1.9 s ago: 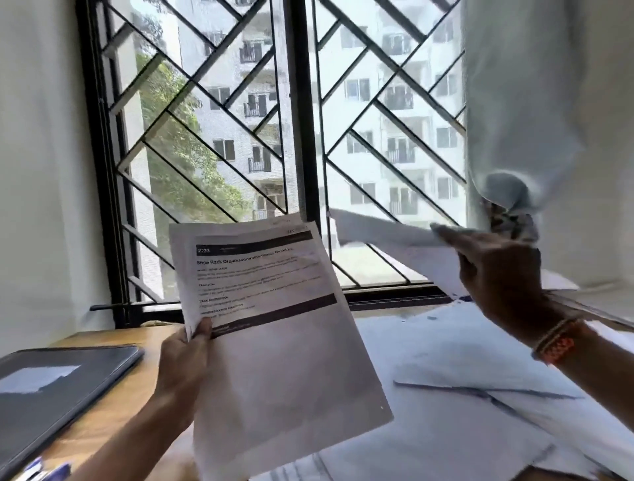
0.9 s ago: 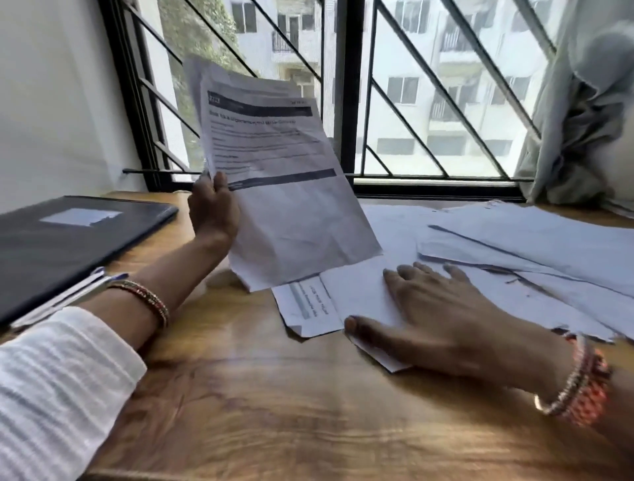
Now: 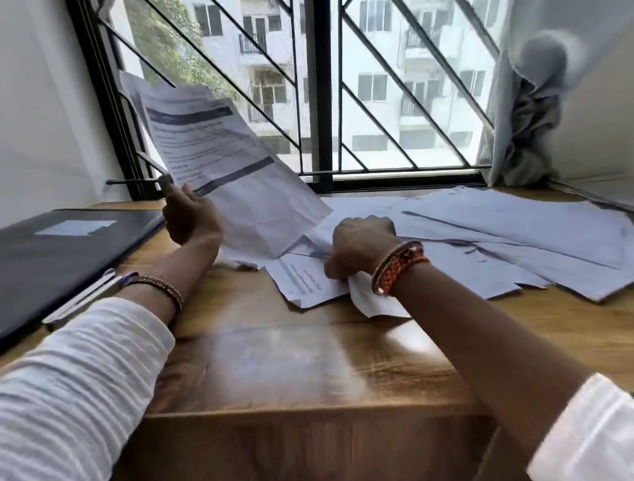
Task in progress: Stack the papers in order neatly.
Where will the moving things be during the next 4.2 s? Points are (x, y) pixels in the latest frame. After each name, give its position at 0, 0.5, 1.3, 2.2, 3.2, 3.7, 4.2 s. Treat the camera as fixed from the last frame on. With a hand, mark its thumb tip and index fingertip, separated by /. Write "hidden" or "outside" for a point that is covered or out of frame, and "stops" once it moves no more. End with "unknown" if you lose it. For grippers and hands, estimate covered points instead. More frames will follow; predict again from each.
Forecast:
stack of printed papers with dark bands: (230, 178) (260, 187) (238, 211) (305, 222) (224, 194) (200, 186) (268, 244)
printed text sheet: (367, 258) (353, 71) (326, 187) (442, 148) (498, 219) stops
printed text sheet: hidden hidden hidden hidden (355, 217) (389, 179) (309, 175)
left hand: (181, 188)/(162, 175) (208, 168)/(212, 157) (211, 185)/(214, 176) (249, 200)/(250, 195) (163, 183)/(156, 178) (150, 183)/(145, 180) (213, 169)/(216, 157)
right hand: (326, 259)/(338, 247) (431, 69)/(407, 46) (352, 157)/(347, 162) (501, 97)/(492, 88) (334, 247)/(347, 239) (381, 91)/(362, 96) (373, 131)/(361, 122)

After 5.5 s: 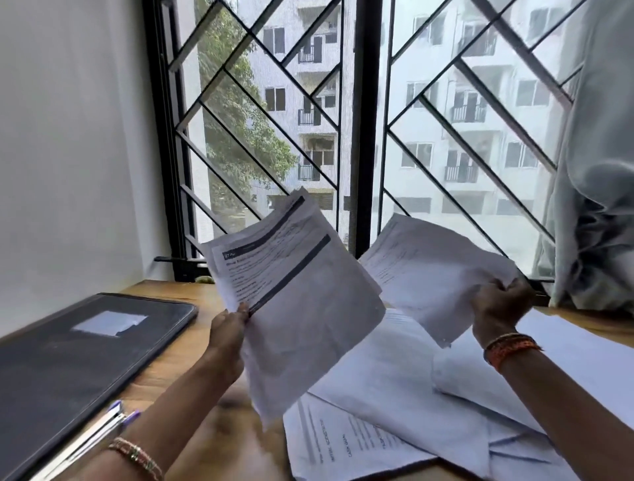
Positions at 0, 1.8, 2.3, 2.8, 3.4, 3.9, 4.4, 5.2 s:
stack of printed papers with dark bands: (292, 298) hidden hidden (346, 259) (344, 278) (351, 272) (335, 266) (358, 325)
printed text sheet: hidden (599, 454) (490, 417) (402, 388) (404, 418) (397, 392) (392, 388) (510, 277)

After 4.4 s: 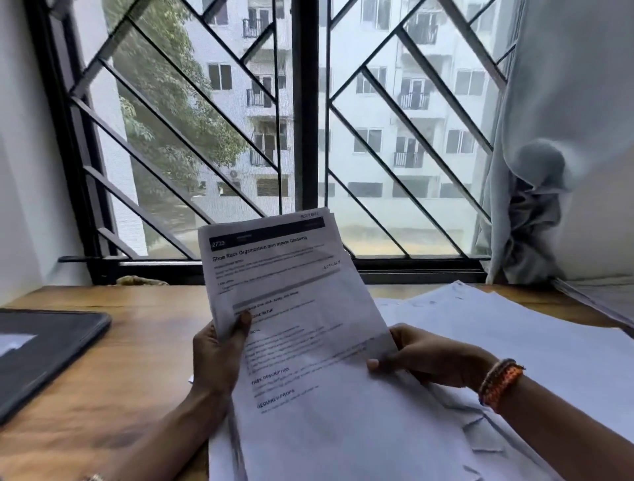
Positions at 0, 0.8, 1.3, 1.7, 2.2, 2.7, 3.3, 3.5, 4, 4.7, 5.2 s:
stack of printed papers with dark bands: (272, 258) (299, 323) (312, 338) (335, 300) (332, 263) (301, 366) (307, 354) (262, 339) (279, 342) (319, 344) (185, 282)
printed text sheet: (342, 382) (453, 257) (376, 290) hidden hidden hidden hidden hidden hidden hidden hidden
printed sheet with torn corner: hidden hidden hidden hidden hidden (547, 426) (526, 410) (415, 329) (408, 380) (517, 239) (534, 351)
left hand: (249, 313)/(252, 318) (227, 295)/(241, 305) (237, 299)/(252, 300) (270, 258)/(248, 243) (298, 339)/(290, 332) (254, 356)/(265, 343) (258, 341)/(255, 332) (254, 341)/(255, 334) (271, 333)/(276, 326) (267, 331)/(275, 329) (148, 298)/(149, 288)
right hand: (370, 370)/(354, 363) (491, 274)/(493, 268) (362, 331)/(350, 326) (369, 272)/(360, 264) (372, 348)/(365, 344) (411, 354)/(424, 338) (460, 362)/(446, 354) (465, 284)/(457, 273) (434, 333)/(430, 321) (582, 208)/(555, 183) (401, 354)/(432, 331)

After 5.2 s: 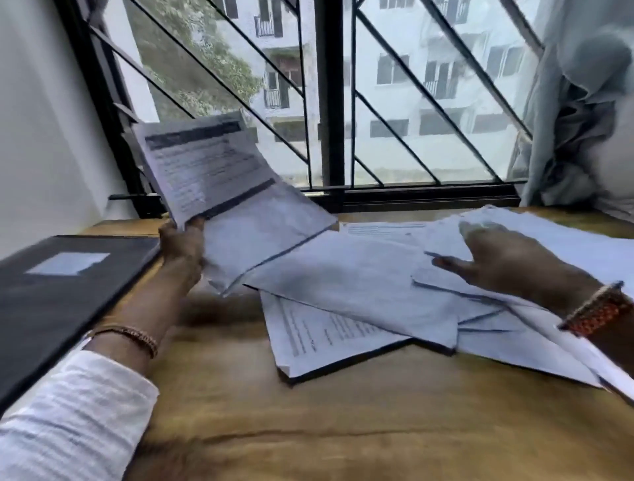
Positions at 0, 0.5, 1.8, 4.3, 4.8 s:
stack of printed papers with dark bands: (228, 203) (241, 214) (263, 212) hidden hidden
printed sheet with dark bands: (357, 283) (333, 279) (372, 220) hidden hidden
printed sheet with gray header: (322, 332) (322, 332) (322, 332) (440, 142) (402, 214)
left hand: (199, 216)/(198, 209) (193, 223)/(192, 220) (251, 206)/(258, 203) unknown
right hand: (431, 258)/(462, 240) (332, 296)/(336, 272) (414, 200)/(403, 194) (483, 131)/(472, 139) unknown

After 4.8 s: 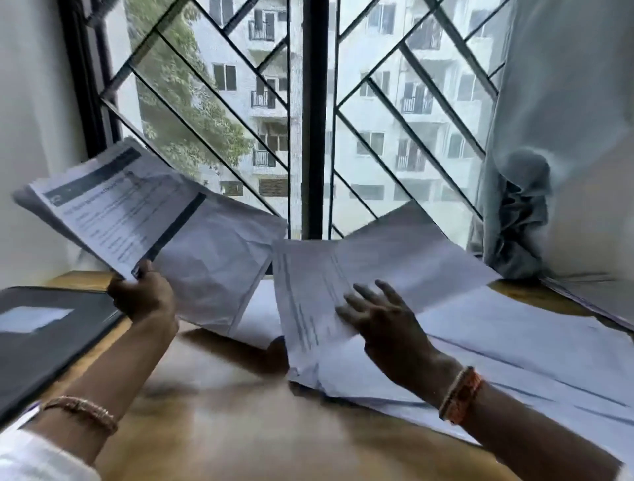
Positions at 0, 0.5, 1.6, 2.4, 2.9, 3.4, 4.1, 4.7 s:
stack of printed papers with dark bands: hidden (130, 231) (106, 227) (156, 253) (206, 267) (258, 281) (267, 321) (249, 307)
printed sheet with gray header: (367, 287) (350, 329) (273, 321) (291, 321) (277, 334) (262, 348) hidden hidden
Washing Vegetables sheet: hidden hidden hidden hidden hidden hidden (496, 379) (367, 308)

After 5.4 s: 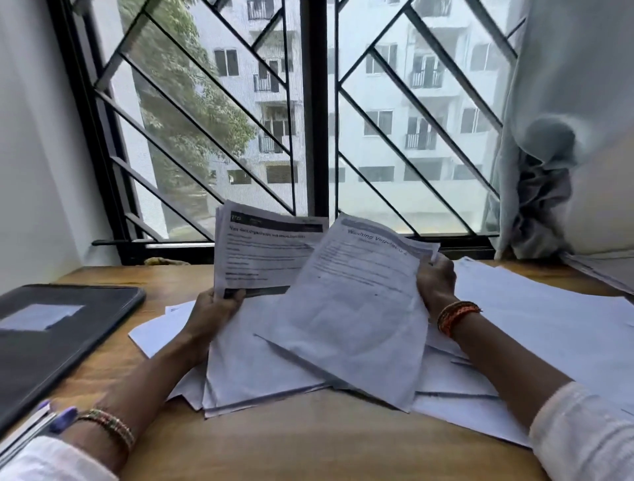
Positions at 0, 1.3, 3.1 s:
stack of printed papers with dark bands: (253, 303) (231, 259) (280, 306)
Washing Vegetables sheet: (352, 307) (309, 335) hidden
left hand: (245, 293)/(251, 288) (241, 278)/(248, 284) (237, 277)/(240, 285)
right hand: (426, 253)/(419, 265) (338, 308)/(330, 298) (355, 346)/(369, 295)

